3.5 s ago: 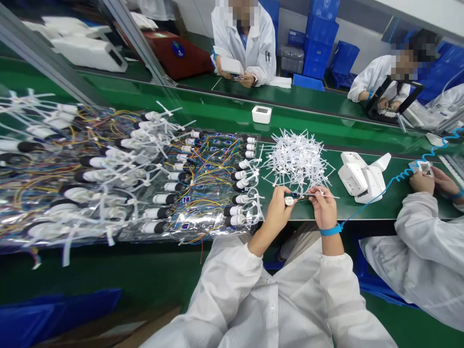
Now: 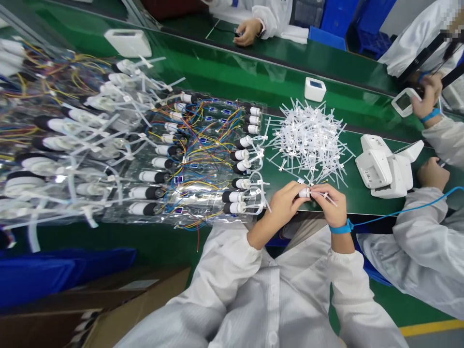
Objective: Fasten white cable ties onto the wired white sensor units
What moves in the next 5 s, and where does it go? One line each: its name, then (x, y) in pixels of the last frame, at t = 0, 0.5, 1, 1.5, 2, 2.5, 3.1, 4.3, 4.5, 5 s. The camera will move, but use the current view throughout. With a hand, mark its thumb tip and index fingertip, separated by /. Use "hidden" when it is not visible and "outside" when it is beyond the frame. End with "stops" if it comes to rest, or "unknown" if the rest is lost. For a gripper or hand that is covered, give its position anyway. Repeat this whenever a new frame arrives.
white branched cable tie: (324, 195) (323, 195) (324, 196) (323, 196) (324, 199) (325, 199) (325, 198) (318, 184) (316, 182) (313, 184)
left hand: (309, 196)/(309, 192) (310, 197)/(310, 193) (310, 197)/(310, 194) (309, 198)/(311, 192) (310, 199)/(310, 196) (314, 202)/(311, 199) (316, 203)/(313, 196) (305, 193)/(305, 190) (301, 191)/(301, 191) (299, 190)/(299, 190)
right hand: (312, 193)/(311, 194) (310, 194)/(310, 195) (312, 193)/(311, 194) (311, 194)/(310, 197) (312, 196)/(310, 197) (313, 197)/(311, 198) (314, 198)/(311, 197) (323, 197)/(317, 185) (320, 194)/(314, 185) (309, 196)/(305, 189)

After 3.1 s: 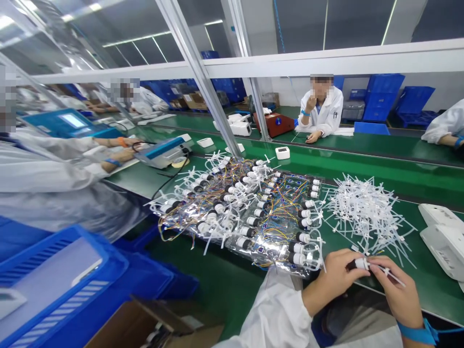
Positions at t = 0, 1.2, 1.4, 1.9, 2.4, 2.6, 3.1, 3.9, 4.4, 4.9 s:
wired white and black sensor unit: (360, 264) (356, 254) (354, 251) (351, 253) (355, 258) (355, 255) (360, 259) (371, 273) (357, 271) (363, 269)
white branched cable tie: (386, 272) (374, 252) (372, 249) (369, 251) (375, 255) (376, 253) (379, 254) (388, 263) (363, 237) (374, 252)
left hand: (374, 274)/(370, 265) (361, 259)/(360, 256) (356, 256)/(356, 255) (354, 254)/(354, 254) (362, 264)/(355, 254) (360, 261)/(357, 254) (362, 264)/(366, 258) (381, 285)/(376, 281) (372, 279)/(367, 277) (382, 278)/(377, 273)
right hand: (371, 268)/(368, 266) (383, 269)/(373, 252) (378, 265)/(370, 253) (366, 265)/(360, 255) (371, 261)/(371, 256) (371, 259)/(370, 249) (373, 261)/(367, 255) (400, 262)/(389, 259) (394, 256)/(385, 253) (382, 281)/(361, 253)

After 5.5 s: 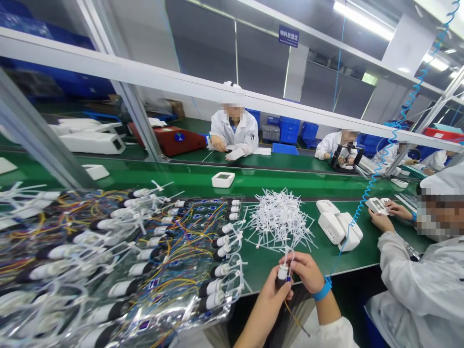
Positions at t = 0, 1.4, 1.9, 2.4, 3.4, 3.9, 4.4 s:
wired white and black sensor unit: (283, 274) (231, 214) (229, 218) (230, 220) (228, 224) (227, 230) (227, 230)
white branched cable tie: (289, 254) (244, 214) (241, 217) (242, 218) (240, 223) stops
left hand: (290, 278)/(288, 266) (229, 219)/(239, 215) (223, 223)/(230, 223) (227, 221)/(241, 218) (228, 216)/(240, 211) (227, 225)/(237, 222) (226, 223)/(237, 217)
right hand: (288, 263)/(282, 262) (294, 253)/(287, 254) stops

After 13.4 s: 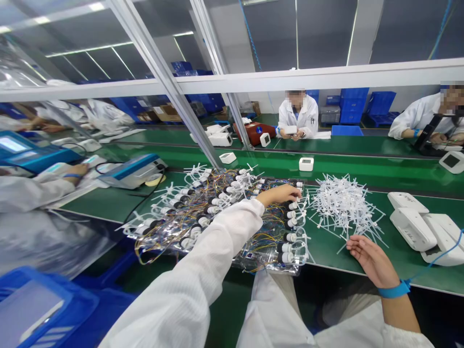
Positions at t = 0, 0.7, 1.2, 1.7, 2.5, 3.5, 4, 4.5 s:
wired white and black sensor unit: (298, 191) (299, 190) (299, 191) (299, 190) (299, 192) (298, 191) (298, 191) (293, 174)

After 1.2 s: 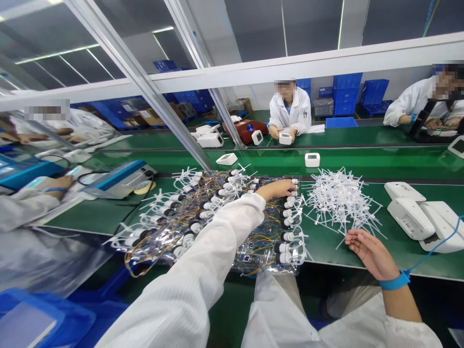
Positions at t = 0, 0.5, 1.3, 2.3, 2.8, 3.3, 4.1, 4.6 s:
wired white and black sensor unit: (294, 188) (294, 187) (294, 189) (293, 188) (293, 187) (286, 170) (270, 131) (259, 99)
left hand: (292, 194)/(296, 193) (292, 194)/(294, 193) (292, 193)/(292, 192) (285, 190)/(288, 187) (282, 189)/(285, 186) unknown

